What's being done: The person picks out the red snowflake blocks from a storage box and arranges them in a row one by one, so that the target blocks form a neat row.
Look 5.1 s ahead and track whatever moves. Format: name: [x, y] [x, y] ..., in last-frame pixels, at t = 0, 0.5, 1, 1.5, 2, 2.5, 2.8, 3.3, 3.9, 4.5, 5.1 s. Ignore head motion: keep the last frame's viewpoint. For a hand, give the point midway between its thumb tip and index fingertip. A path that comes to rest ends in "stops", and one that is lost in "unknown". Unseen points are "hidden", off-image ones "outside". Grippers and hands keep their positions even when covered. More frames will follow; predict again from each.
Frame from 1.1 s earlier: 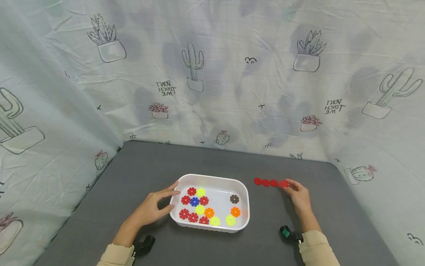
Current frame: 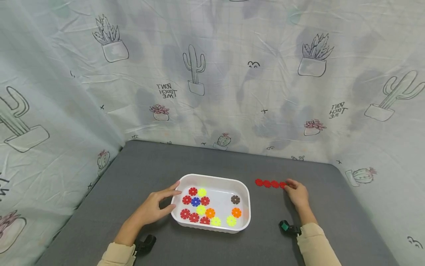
red snowflake block: [205, 201] [205, 201] [205, 201] [205, 201] [205, 201] [205, 201] [205, 201] [205, 200] [205, 200] [206, 198] [207, 193]
right hand: [287, 185] [282, 180] [252, 182] [221, 185] [202, 189] [203, 198] [202, 200] [200, 202] [199, 203] [201, 200] [205, 194]

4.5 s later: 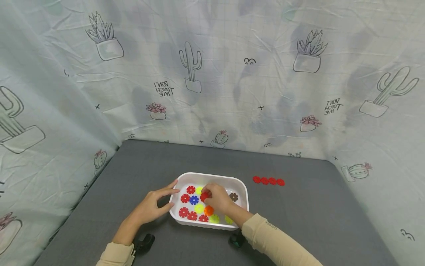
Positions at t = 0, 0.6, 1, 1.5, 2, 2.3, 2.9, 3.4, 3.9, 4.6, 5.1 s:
red snowflake block: [205, 197] [206, 191] [218, 182] [255, 175] [282, 179] [288, 181] [290, 183] stops
right hand: [200, 198] [204, 192] [217, 183] [256, 174] [284, 179] [290, 182] [293, 184] [292, 182] [259, 176] [208, 200] [199, 221]

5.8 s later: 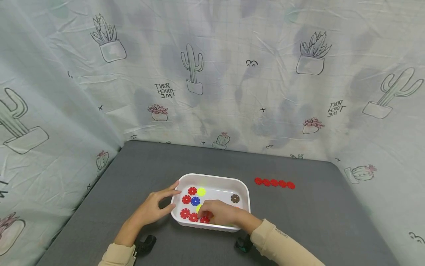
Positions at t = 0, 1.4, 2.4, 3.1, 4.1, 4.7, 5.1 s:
red snowflake block: [205, 219] [201, 218] [227, 191] [262, 178] [259, 188] stops
right hand: [200, 223] [197, 222] [225, 193] [261, 180] [259, 189] [259, 184] [248, 182]

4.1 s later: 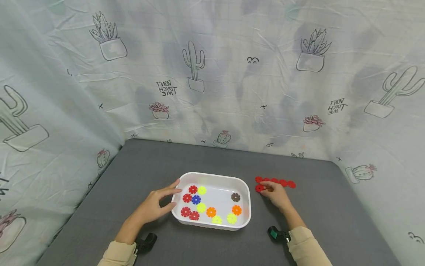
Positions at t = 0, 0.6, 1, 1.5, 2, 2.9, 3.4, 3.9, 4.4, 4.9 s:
right hand: [260, 189] [260, 184] [248, 182] [221, 188] [197, 206] [189, 220] [189, 222] [188, 222] [188, 221] [192, 210]

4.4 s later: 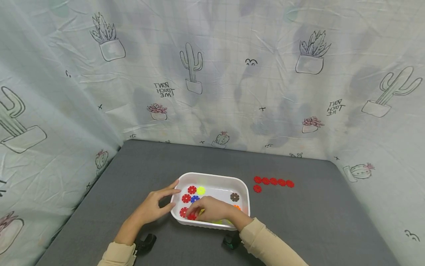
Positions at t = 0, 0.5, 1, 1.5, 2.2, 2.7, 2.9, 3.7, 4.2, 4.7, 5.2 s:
red snowflake block: [191, 216] [194, 208] [215, 189] [243, 179] [264, 183] [267, 188] stops
right hand: [187, 221] [191, 209] [212, 190] [242, 180] [263, 184] [267, 188] [267, 189] [270, 185] [256, 181] [228, 188] [196, 195]

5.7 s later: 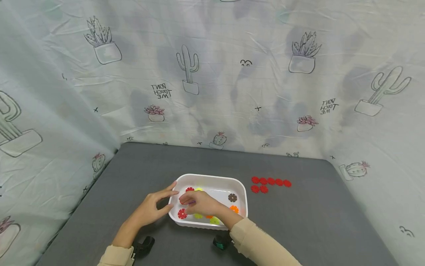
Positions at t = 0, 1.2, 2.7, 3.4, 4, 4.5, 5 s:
red snowflake block: [182, 214] [182, 215] [184, 205] [217, 183] [254, 177] [272, 181] [275, 186]
right hand: [179, 208] [178, 218] [180, 207] [215, 184] [254, 178] [272, 183] [274, 186]

